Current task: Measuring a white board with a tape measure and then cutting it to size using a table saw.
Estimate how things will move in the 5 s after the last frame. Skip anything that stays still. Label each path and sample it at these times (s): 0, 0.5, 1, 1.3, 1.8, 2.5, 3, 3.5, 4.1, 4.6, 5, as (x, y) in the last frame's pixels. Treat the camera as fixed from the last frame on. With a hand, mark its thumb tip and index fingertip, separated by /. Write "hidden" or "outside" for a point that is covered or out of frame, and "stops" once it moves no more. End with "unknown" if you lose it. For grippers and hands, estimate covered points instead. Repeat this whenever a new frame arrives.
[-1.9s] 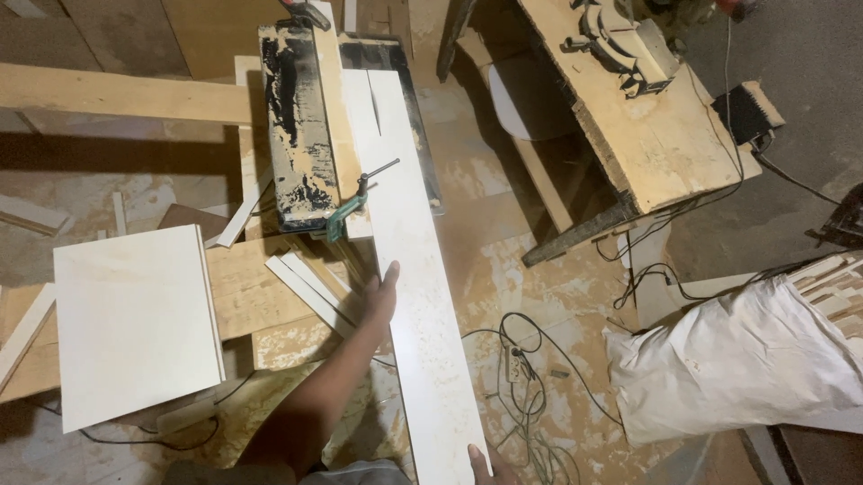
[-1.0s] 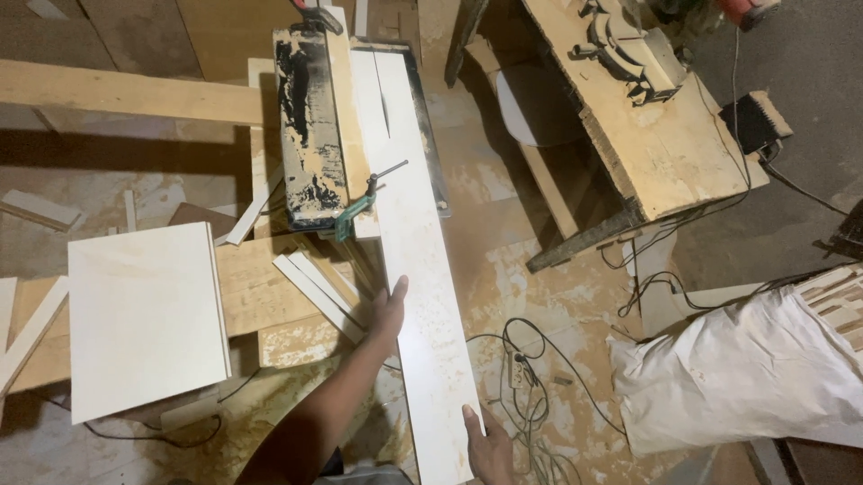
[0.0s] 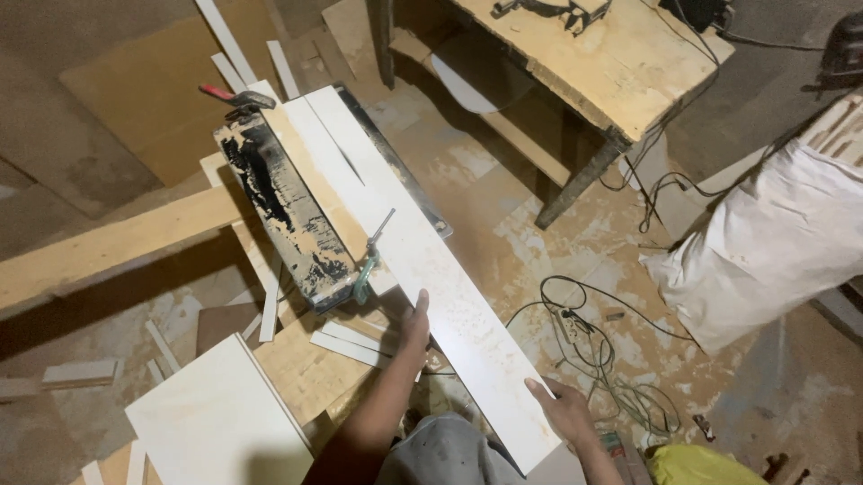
long white board: (418, 263) (407, 247) (398, 233) (397, 222) (386, 205) (372, 182) (362, 169) (353, 157) (350, 151) (343, 144) (335, 133)
left hand: (424, 290)/(412, 306) (432, 308)/(426, 321) (445, 325)/(429, 338) (440, 317)/(430, 331) (437, 308)/(425, 328) (454, 313)/(427, 336) (439, 293)/(414, 317) (423, 267)/(414, 291) (409, 251)/(409, 276) (325, 311)/(325, 319) (315, 260)/(290, 262)
right hand: (529, 380)/(536, 383) (513, 358)/(521, 363) (497, 333)/(500, 344) (489, 319)/(489, 338) (474, 298)/(481, 310) (453, 271)/(467, 283) (440, 256)/(462, 264) (432, 251)/(452, 245) (442, 265)/(448, 240) (427, 247)/(434, 226) (421, 240)/(428, 218)

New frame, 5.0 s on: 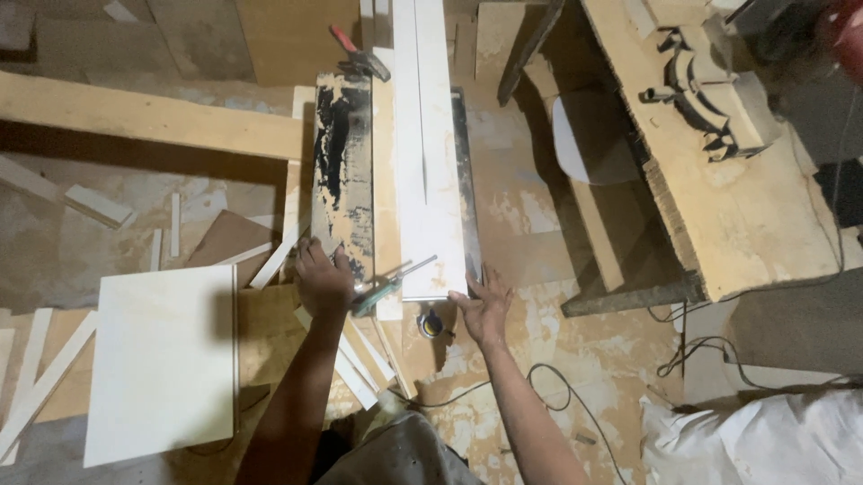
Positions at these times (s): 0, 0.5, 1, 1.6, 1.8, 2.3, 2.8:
long white board: (427, 145) (426, 129) (423, 118) (421, 105) (421, 101) (433, 72) (433, 61)
right hand: (449, 293)/(467, 274) (448, 253)/(465, 239) (444, 228)/(463, 214) (441, 205)/(477, 193) (441, 202)/(476, 189) (449, 186)/(480, 183) (477, 198)/(485, 196)

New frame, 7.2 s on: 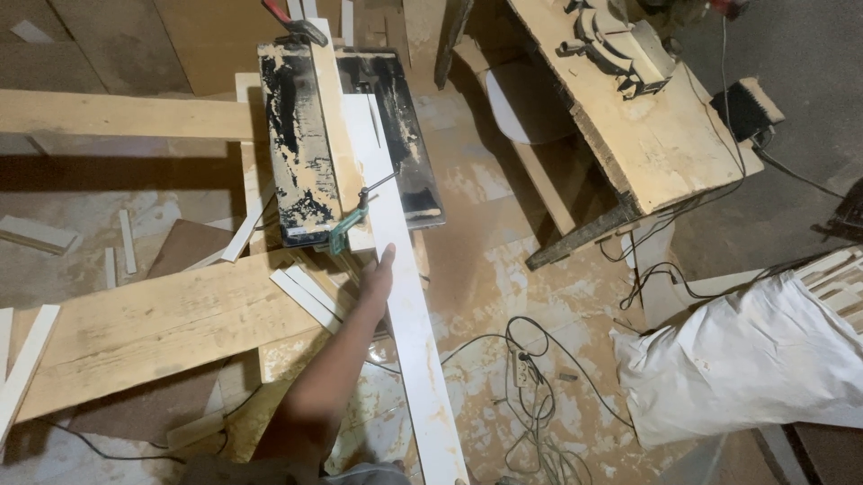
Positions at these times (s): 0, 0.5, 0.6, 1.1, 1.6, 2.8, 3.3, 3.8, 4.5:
long white board: (405, 290) (401, 278) (401, 276) (400, 268) (397, 255) (387, 217) (377, 198) (376, 183) (370, 162)

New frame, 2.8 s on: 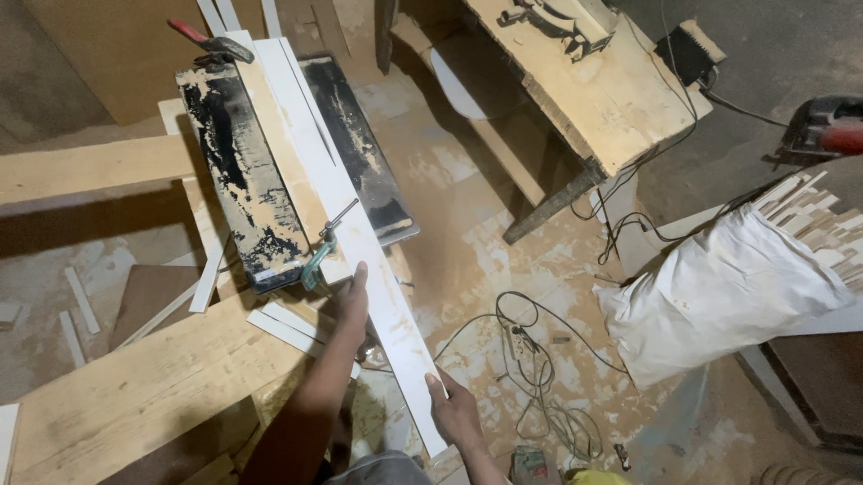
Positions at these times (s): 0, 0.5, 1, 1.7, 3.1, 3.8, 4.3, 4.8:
long white board: (357, 242) (343, 226) (338, 209) (327, 187) (304, 143) (313, 135) (457, 224) (711, 484)
left hand: (362, 264)/(360, 277) (360, 266)/(358, 280) (358, 266)/(358, 273) (357, 263)/(352, 275) (368, 281)/(363, 294) (373, 289)/(366, 301) (443, 309)/(436, 284) (586, 386)/(599, 372)
right hand: (430, 375)/(429, 369) (417, 353)/(417, 347) (406, 330)/(410, 327) (396, 302)/(401, 303) (369, 245)/(373, 265) (374, 249)/(379, 268) (507, 398)/(501, 407) unknown

